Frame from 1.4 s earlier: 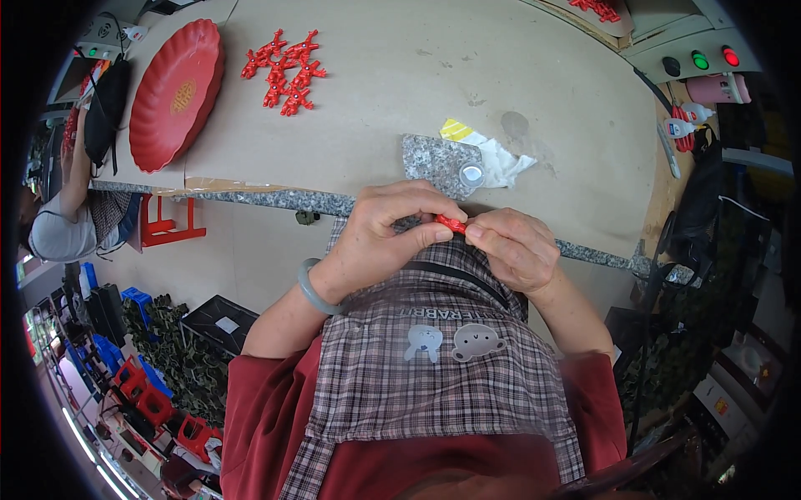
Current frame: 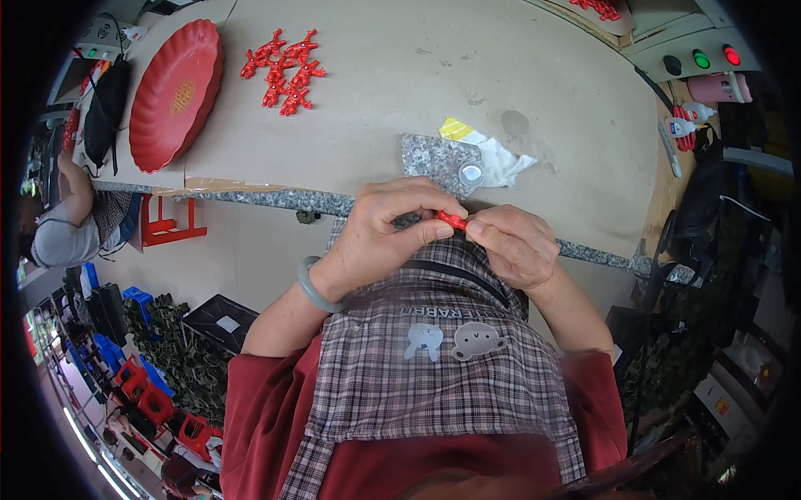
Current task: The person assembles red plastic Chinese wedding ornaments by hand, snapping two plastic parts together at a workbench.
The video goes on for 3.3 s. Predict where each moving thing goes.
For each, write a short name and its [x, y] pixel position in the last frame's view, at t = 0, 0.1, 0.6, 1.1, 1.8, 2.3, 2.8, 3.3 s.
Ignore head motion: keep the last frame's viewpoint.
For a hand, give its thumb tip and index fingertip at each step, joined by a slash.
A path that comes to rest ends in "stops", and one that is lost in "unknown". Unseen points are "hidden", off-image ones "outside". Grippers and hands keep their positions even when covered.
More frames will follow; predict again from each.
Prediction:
small red plastic ornament: [452, 221] [452, 221] [450, 220] [449, 208] [429, 182] [410, 163] [423, 193] [432, 211]
left hand: [451, 229]/[461, 213] [451, 229]/[461, 213] [450, 229]/[457, 213] [453, 236]/[458, 183] [430, 202]/[420, 172] [404, 174]/[409, 163] [416, 196]/[424, 180] [431, 219]/[433, 201]
right hand: [468, 228]/[471, 223] [468, 228]/[470, 222] [470, 242]/[471, 227] [467, 231]/[471, 220] [446, 216]/[459, 193] [499, 187]/[508, 171] [482, 178]/[479, 151] [455, 207]/[452, 195]

